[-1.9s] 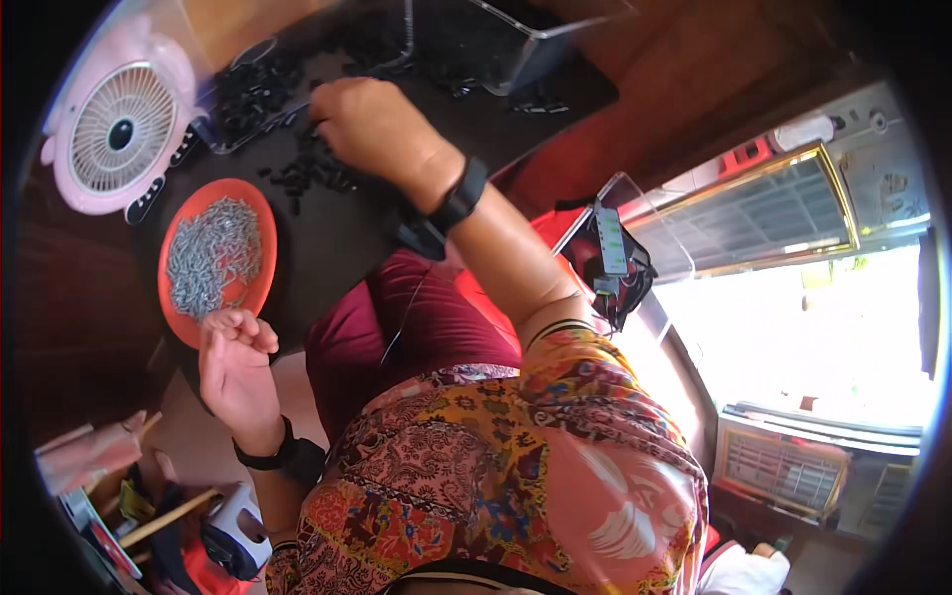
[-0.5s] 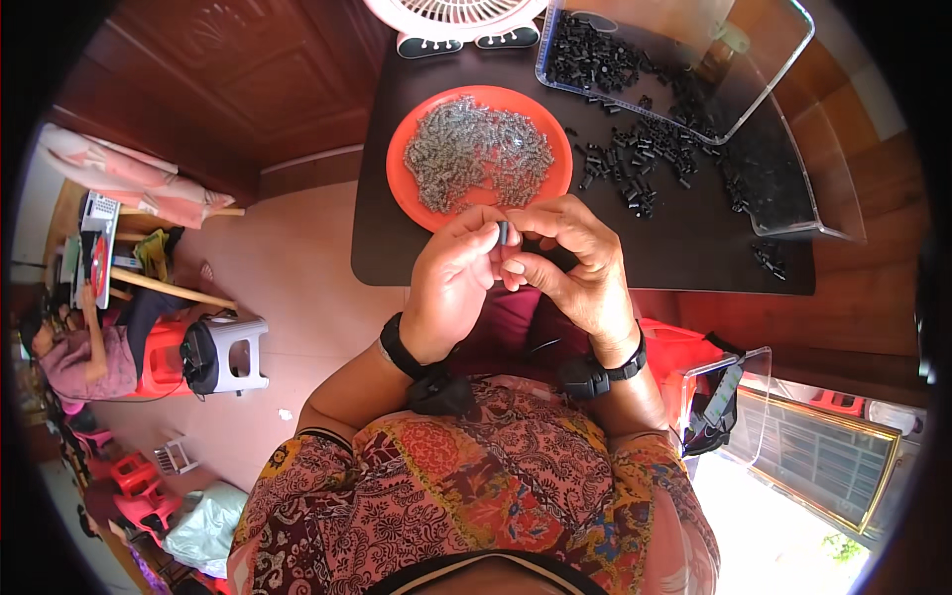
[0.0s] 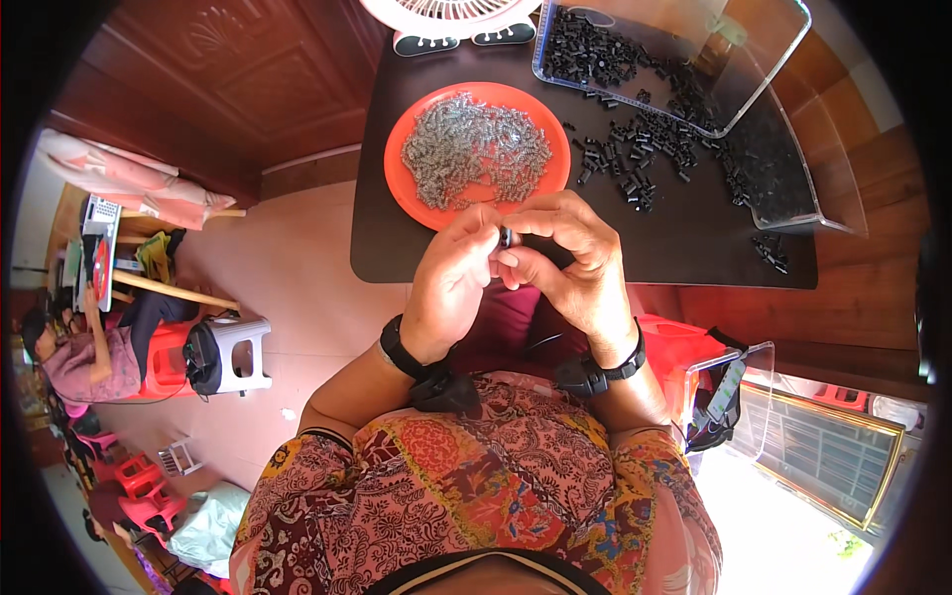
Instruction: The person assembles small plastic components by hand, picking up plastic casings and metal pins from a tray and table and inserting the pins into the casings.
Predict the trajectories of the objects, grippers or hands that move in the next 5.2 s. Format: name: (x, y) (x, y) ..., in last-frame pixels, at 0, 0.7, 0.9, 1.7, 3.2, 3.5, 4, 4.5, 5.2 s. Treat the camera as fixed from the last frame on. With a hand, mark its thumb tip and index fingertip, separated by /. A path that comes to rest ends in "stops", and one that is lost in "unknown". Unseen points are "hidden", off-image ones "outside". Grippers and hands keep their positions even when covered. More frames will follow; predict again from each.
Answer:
black plastic casing: (504, 237) (507, 239) (501, 237) (485, 239) (439, 231) (467, 230) (487, 229) (471, 228) (450, 226)
small metal pin: hidden hidden hidden hidden hidden (503, 155) (486, 216) (473, 221) (455, 229)
left hand: (488, 228)/(502, 243) (491, 234)/(503, 243) (493, 243)/(506, 239) (469, 223)/(492, 236) (422, 227)/(445, 241) (450, 226)/(470, 240) (471, 224)/(490, 236) (454, 229)/(479, 237) (435, 225)/(457, 235)
right hand: (508, 259)/(508, 222) (513, 255)/(504, 231) (510, 255)/(502, 230) (497, 254)/(504, 231) (503, 166)/(509, 165) (512, 159)/(512, 150) (498, 206)/(486, 210) (486, 244)/(476, 223) (646, 190)/(644, 180)

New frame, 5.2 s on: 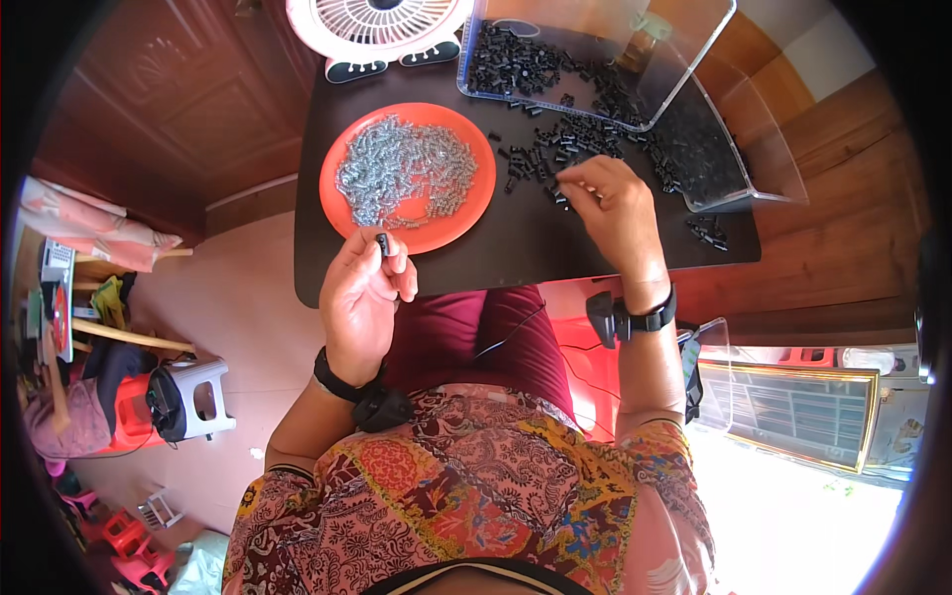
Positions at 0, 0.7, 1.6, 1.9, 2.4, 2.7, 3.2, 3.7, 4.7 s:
black plastic casing: (382, 244) (384, 252) (439, 255) (431, 260) (436, 267) (437, 268) (437, 275) (453, 274) (458, 257)
small metal pin: (387, 247) (387, 253) (442, 259) (435, 262) hidden hidden hidden hidden hidden
black plastic casing: hidden (593, 163) (455, 242) (437, 241) (435, 250) (435, 251) (438, 255) (457, 258) (461, 248)
left hand: (367, 245)/(389, 252) (367, 250)/(390, 257) (422, 249)/(441, 263) (414, 254)/(435, 269) (417, 262)/(442, 266) (418, 262)/(446, 260) (417, 266)/(448, 266) (436, 266)/(456, 278) (412, 250)/(458, 228)
right hand: (571, 189)/(568, 179) (604, 167)/(599, 161) (470, 230)/(455, 218) (446, 230)/(433, 226) (448, 242)/(430, 236) (448, 247)/(430, 239) (452, 246)/(431, 239) (472, 259)/(452, 247) (438, 281)/(464, 238)

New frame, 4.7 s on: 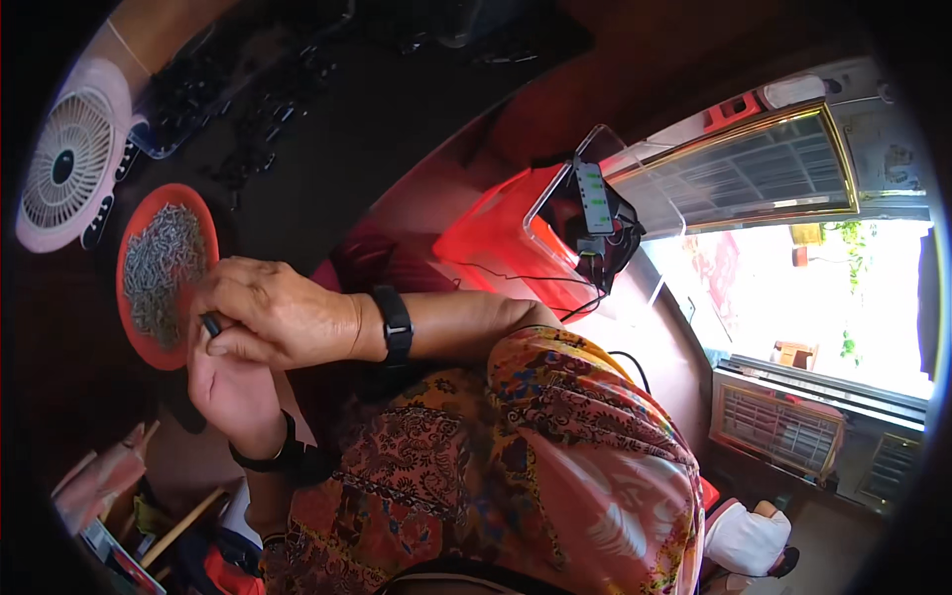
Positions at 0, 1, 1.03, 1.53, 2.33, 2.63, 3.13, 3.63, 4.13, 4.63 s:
black plastic casing: (213, 329) outside outside hidden hidden hidden hidden hidden hidden hidden
black plastic casing: (208, 320) outside outside hidden hidden hidden hidden hidden hidden hidden
black plastic casing: hidden hidden hidden hidden (330, 187) (330, 187) (349, 193) (264, 272) (229, 332) (199, 362)
left hand: (199, 341)/(209, 293) (193, 366)/(217, 350) (193, 364)/(217, 347) (199, 363)/(223, 348) (196, 363)/(219, 349) (361, 289)/(378, 274) (365, 251)/(396, 244) (254, 312)/(274, 295) (229, 335)/(254, 335) (196, 368)/(217, 358)
right hand: (216, 362)/(202, 311) outside outside (223, 152)/(219, 144) (250, 93)/(244, 91) (239, 88)/(237, 80) (367, 185)/(352, 177) (282, 273)/(265, 264) (254, 325)/(223, 318) (191, 303)/(185, 305)

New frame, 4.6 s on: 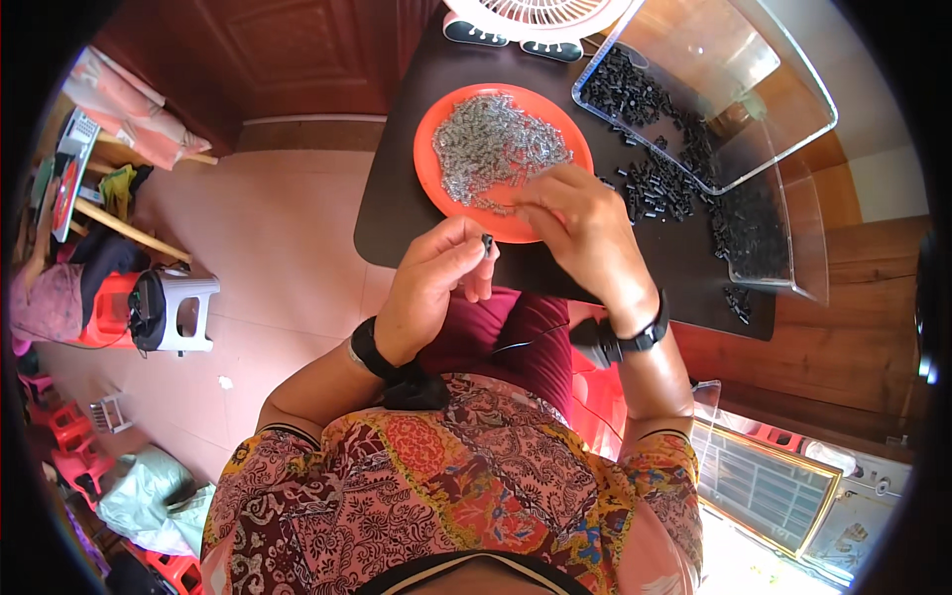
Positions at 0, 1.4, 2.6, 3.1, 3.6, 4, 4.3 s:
black plastic casing: (486, 242) (530, 232) (500, 244) (535, 265) (515, 260) stops
small metal pin: hidden (537, 225) (501, 248) (535, 268) (516, 264) (516, 266) hidden
black plastic casing: hidden hidden hidden (580, 228) (530, 246) stops
left hand: (476, 239)/(489, 255) (515, 224)/(527, 242) (487, 236)/(498, 255) (522, 253)/(532, 273) (500, 246)/(513, 268) (502, 252)/(512, 271) (502, 257)/(512, 274)
right hand: (529, 210)/(522, 202) (552, 209)/(540, 219) (631, 226)/(632, 218) (592, 224)/(577, 217) (543, 244)/(530, 235) (542, 239)/(535, 242) (535, 245)/(533, 249)

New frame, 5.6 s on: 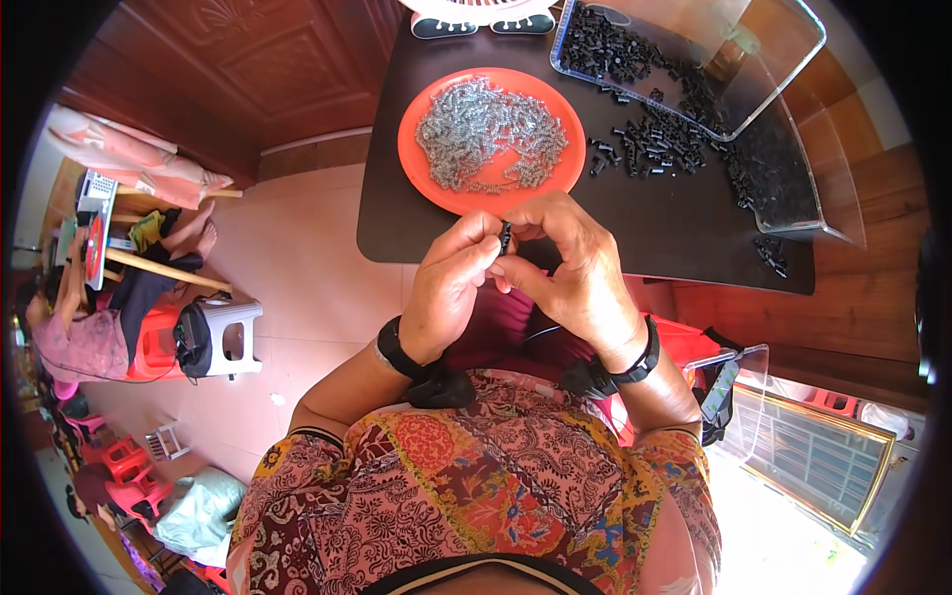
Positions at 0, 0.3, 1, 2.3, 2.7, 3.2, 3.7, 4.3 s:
black plastic casing: hidden hidden hidden hidden (614, 100) (532, 187) (505, 235) (452, 215)
left hand: (486, 239)/(503, 250) (491, 235)/(507, 246) (446, 221)/(467, 224) (454, 225)/(473, 236) (454, 225)/(474, 235) (484, 201)/(506, 216) (491, 235)/(512, 240) (438, 219)/(458, 231)
right hand: (506, 262)/(519, 229) (517, 257)/(521, 226) (717, 129)/(745, 122) (631, 99)/(627, 96) (622, 110)/(621, 105) (539, 198)/(531, 184) (519, 241)/(512, 225) (508, 161)/(505, 158)

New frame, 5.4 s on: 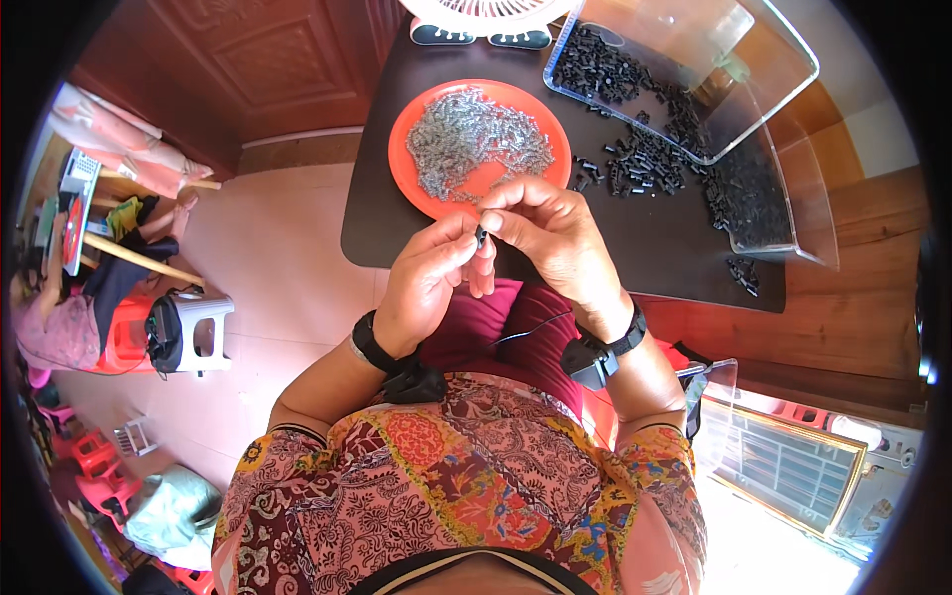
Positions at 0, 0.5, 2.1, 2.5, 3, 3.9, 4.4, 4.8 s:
black plastic casing: (480, 235) (480, 239) (464, 236) (511, 244) (513, 248) (511, 254) (509, 262) (512, 265)
small metal pin: (482, 226) hidden (467, 239) (514, 247) (516, 252) hidden hidden hidden
black plastic casing: hidden hidden hidden (555, 216) (541, 222) (519, 236) (513, 246) (516, 249)
left hand: (465, 234)/(483, 251) (465, 234)/(483, 251) (451, 232)/(466, 245) (499, 234)/(510, 253) (502, 238)/(515, 256) (497, 245)/(511, 263) (495, 254)/(506, 270) (498, 258)/(512, 273)
right hand: (493, 213)/(487, 214) (484, 263)/(490, 232) (608, 171)/(609, 161) (564, 219)/(558, 204) (550, 225)/(541, 212) (533, 233)/(522, 224) (524, 240)/(514, 232) (530, 244)/(521, 236)

